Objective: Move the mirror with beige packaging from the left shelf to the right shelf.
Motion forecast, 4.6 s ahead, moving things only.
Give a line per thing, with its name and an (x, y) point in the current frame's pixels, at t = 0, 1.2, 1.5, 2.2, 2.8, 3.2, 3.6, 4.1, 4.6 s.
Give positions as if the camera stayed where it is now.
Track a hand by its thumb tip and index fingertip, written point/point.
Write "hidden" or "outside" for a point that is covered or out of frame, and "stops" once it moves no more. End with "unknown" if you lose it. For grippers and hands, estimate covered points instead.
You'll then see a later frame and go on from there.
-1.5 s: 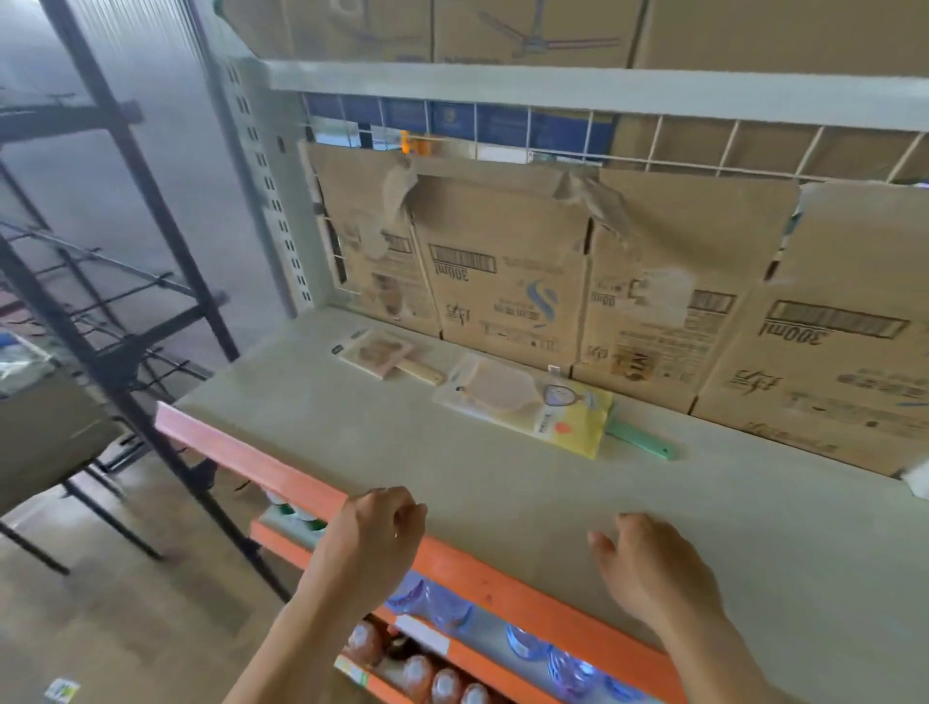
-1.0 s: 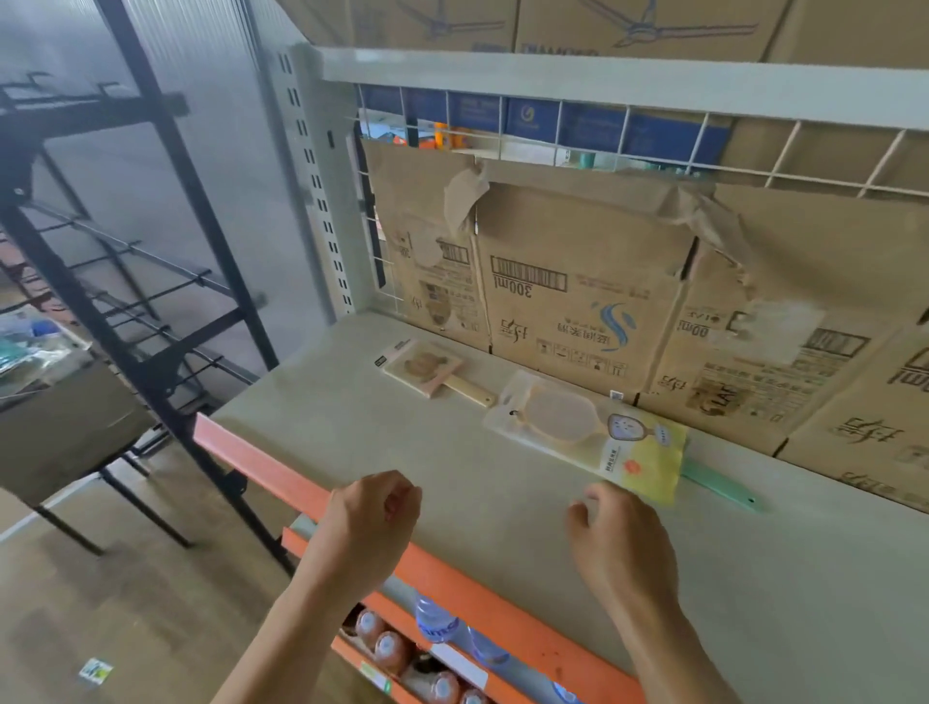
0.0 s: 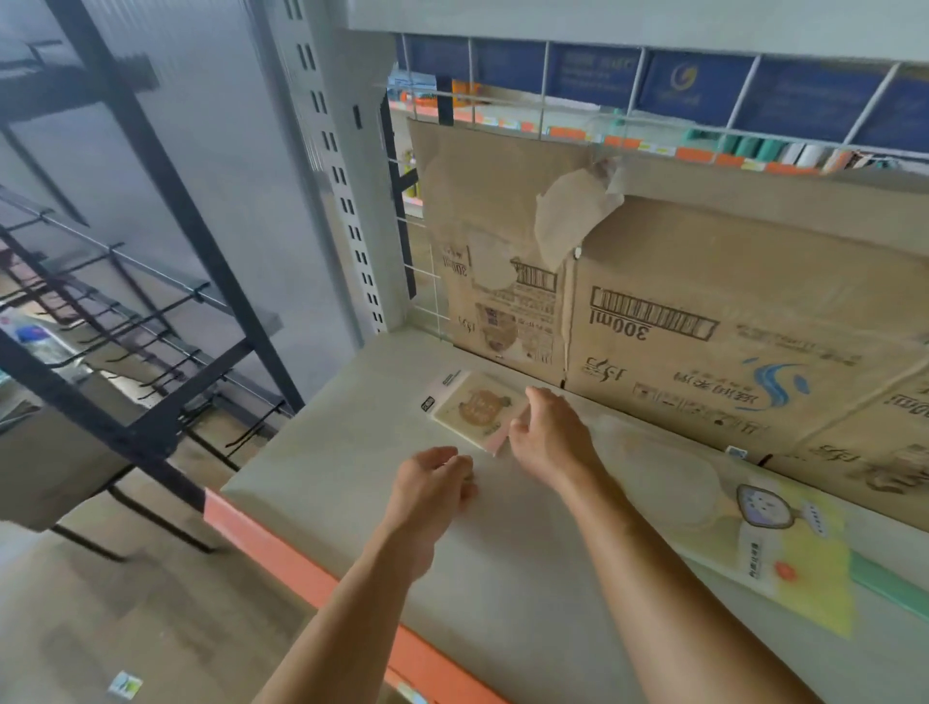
beige square hand mirror: (480, 412) (470, 466) (486, 490) (699, 611) outside outside hidden hidden hidden
left hand: (467, 471)/(468, 462) (440, 473)/(457, 452) (451, 483)/(481, 474) (639, 574)/(695, 576) outside outside unknown
right hand: (518, 411)/(525, 389) (510, 481)/(487, 476) (529, 517)/(493, 517) (749, 643)/(736, 641) outside outside unknown

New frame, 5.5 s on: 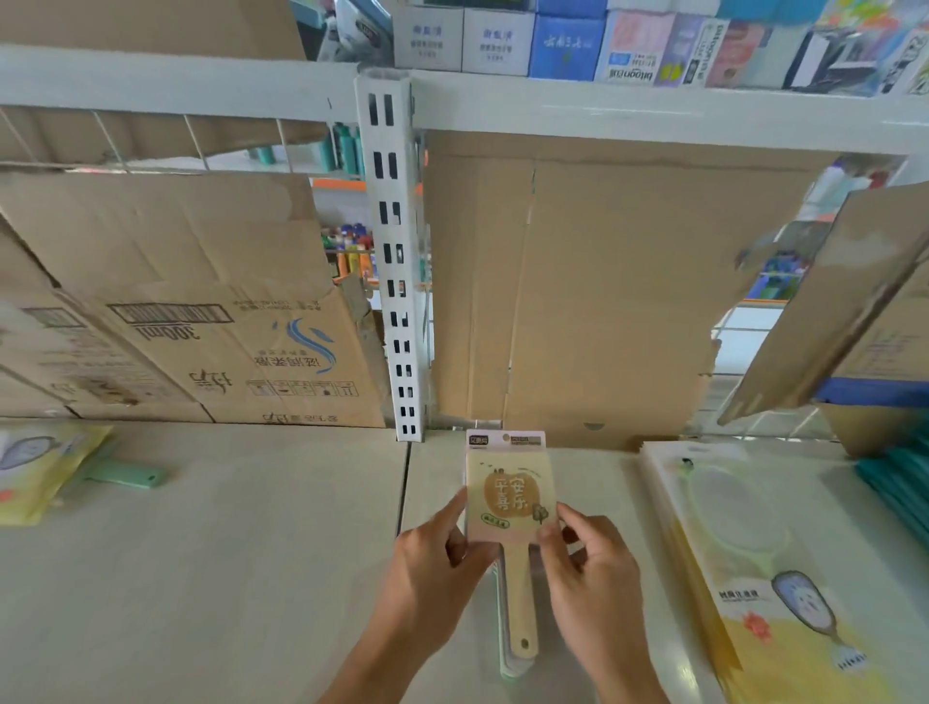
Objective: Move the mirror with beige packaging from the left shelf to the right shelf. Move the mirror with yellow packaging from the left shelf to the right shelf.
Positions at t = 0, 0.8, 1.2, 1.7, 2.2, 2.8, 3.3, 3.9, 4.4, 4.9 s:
mirror in yellow packaging: (36, 464) (36, 464) (36, 464) (36, 464) (36, 464) (36, 464) (36, 464) (36, 464) outside (7, 482)
left hand: (493, 539)/(500, 487) (486, 552)/(476, 491) (482, 550)/(476, 504) (476, 551)/(481, 516) (449, 572)/(440, 555) (238, 617)/(241, 589) (150, 641)/(130, 572) outside outside outside
right hand: (544, 522)/(537, 504) (536, 551)/(539, 512) (542, 550)/(535, 523) (537, 559)/(529, 531) (571, 560)/(586, 514) (369, 595)/(360, 572) (200, 609)/(246, 533) (149, 578)/(192, 513) (85, 569)/(129, 501) (84, 594)/(133, 561)

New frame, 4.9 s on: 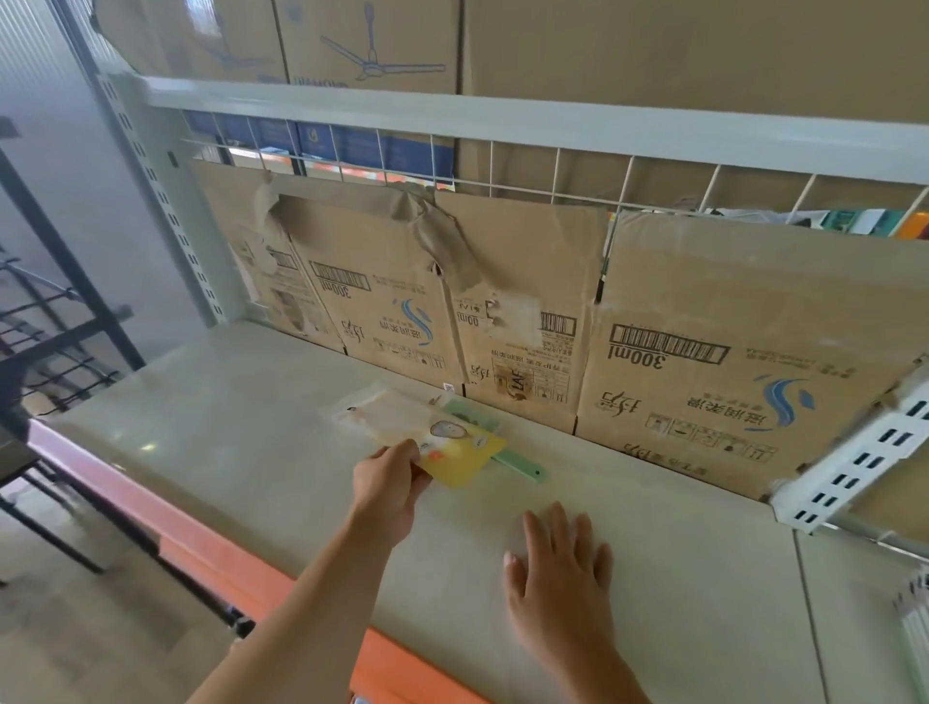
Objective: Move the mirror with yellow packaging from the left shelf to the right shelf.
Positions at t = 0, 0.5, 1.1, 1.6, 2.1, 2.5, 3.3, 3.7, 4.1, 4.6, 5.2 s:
mirror in yellow packaging: (421, 433) (430, 497) (536, 558) (762, 613) outside outside outside outside outside outside outside
left hand: (418, 462)/(422, 455) (393, 538)/(407, 499) (488, 573)/(512, 534) (713, 578)/(732, 593) outside outside outside outside outside outside outside
right hand: (513, 562)/(523, 543) (535, 528)/(538, 502) (578, 550)/(566, 556) (861, 628)/(837, 603) outside outside outside outside outside outside outside

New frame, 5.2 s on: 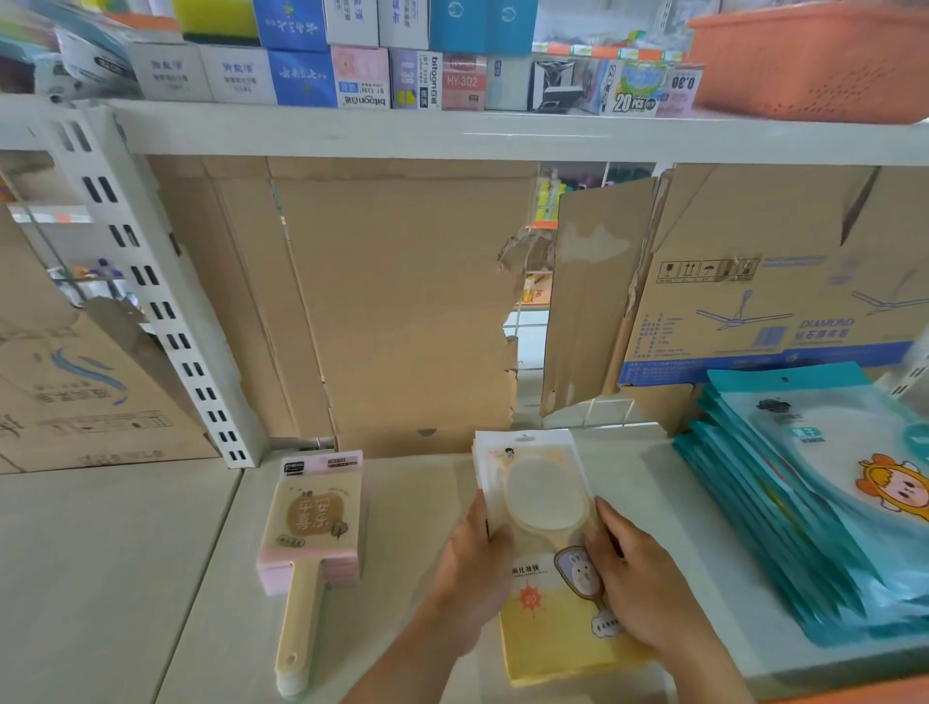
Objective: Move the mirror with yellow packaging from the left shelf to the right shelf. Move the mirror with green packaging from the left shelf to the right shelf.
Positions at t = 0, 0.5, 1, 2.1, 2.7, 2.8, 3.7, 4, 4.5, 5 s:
left hand: (506, 537)/(529, 484) (511, 544)/(530, 517) (502, 552)/(533, 533) outside/(20, 638) outside outside outside outside outside outside
right hand: (588, 518)/(588, 484) (593, 521)/(596, 495) (595, 529)/(595, 549) (98, 587)/(61, 613) outside outside outside outside outside outside

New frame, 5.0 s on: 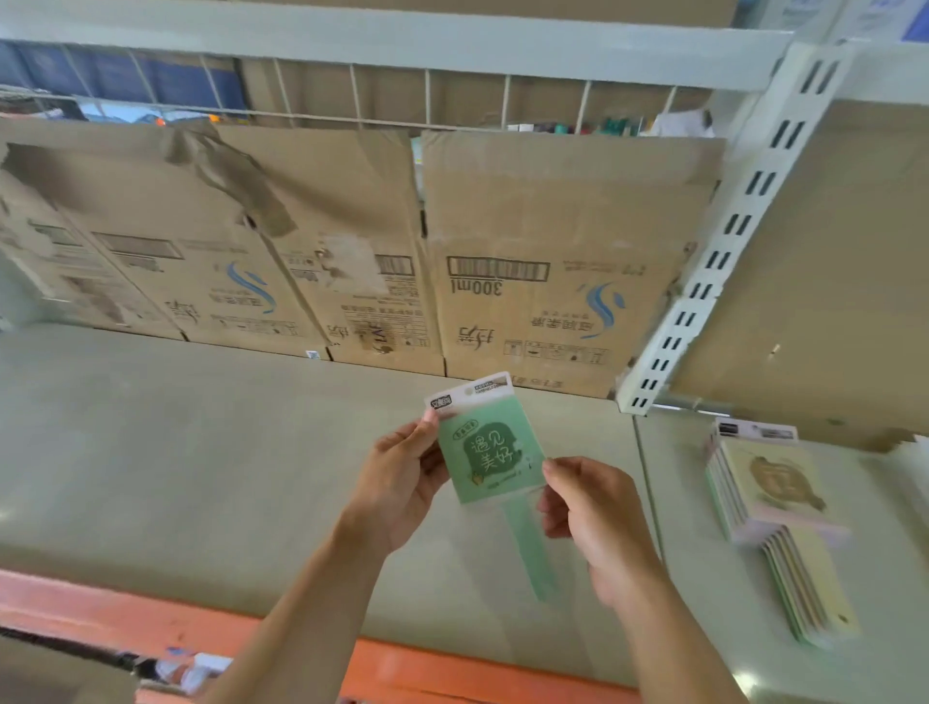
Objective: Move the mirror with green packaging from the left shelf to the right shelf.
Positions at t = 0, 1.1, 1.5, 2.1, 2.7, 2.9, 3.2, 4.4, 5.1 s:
green square hand mirror: (495, 457) (805, 460) (826, 463) (806, 485) (805, 488) (801, 489) (789, 488) (798, 490) (817, 498)
left hand: (435, 413)/(464, 414) (779, 484)/(801, 460) (788, 480)/(803, 469) (779, 504)/(770, 454) (764, 516)/(742, 453) (753, 514)/(735, 453) (732, 518)/(701, 464) (728, 539)/(749, 542) (812, 593)/(864, 577)
right hand: (544, 464)/(536, 482) (873, 479)/(861, 489) (874, 492)/(871, 498) (835, 514)/(822, 508) (831, 532)/(826, 484) (830, 534)/(825, 487) (822, 545)/(810, 505) (866, 581)/(854, 590) (853, 613)/(806, 585)

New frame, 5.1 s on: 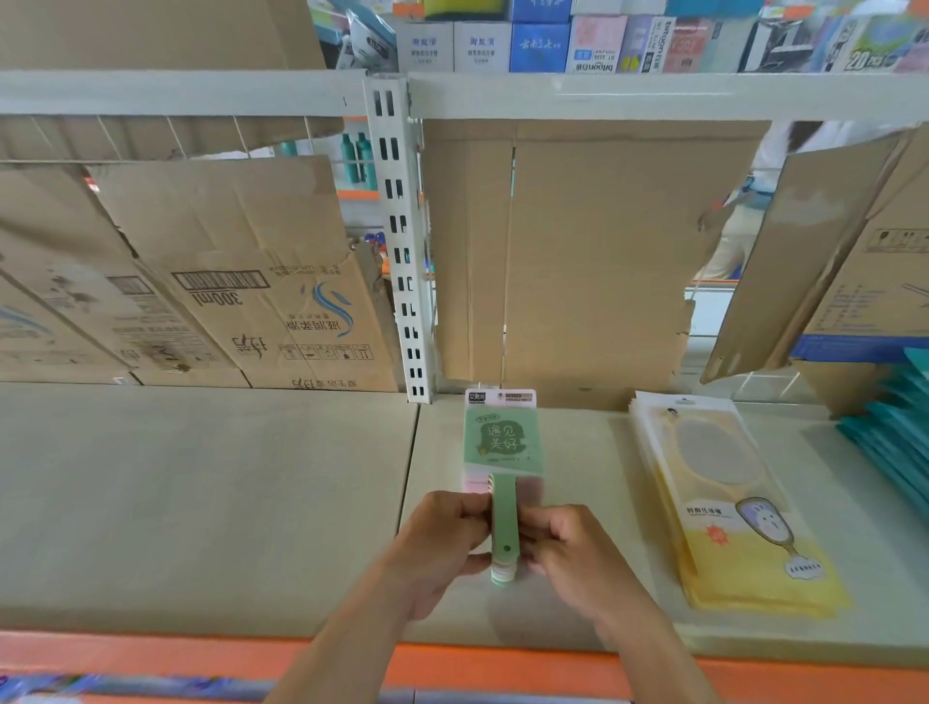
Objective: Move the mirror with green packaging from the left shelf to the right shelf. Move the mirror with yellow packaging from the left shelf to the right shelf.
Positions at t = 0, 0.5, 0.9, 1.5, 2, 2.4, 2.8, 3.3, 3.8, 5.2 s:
mirror in yellow packaging: (733, 498) (733, 498) (733, 498) (733, 498) (733, 498) (733, 498) (733, 498) (740, 499) (742, 499) (757, 511)
left hand: (489, 532)/(528, 512) (492, 533)/(526, 515) (491, 524)/(522, 499) (489, 536)/(519, 498) (457, 516)/(482, 511) (496, 438)/(517, 439) (624, 459)/(614, 469) (710, 473)/(715, 453) (718, 464)/(717, 456) (810, 416)/(792, 388)
right hand: (522, 545)/(478, 525) (513, 539)/(486, 516) (521, 524)/(493, 525) (517, 534)/(494, 513) (544, 525)/(509, 523) (681, 449)/(657, 446) (743, 466)/(737, 449) (760, 464)/(742, 453) (771, 453)/(755, 430) outside/(918, 360)

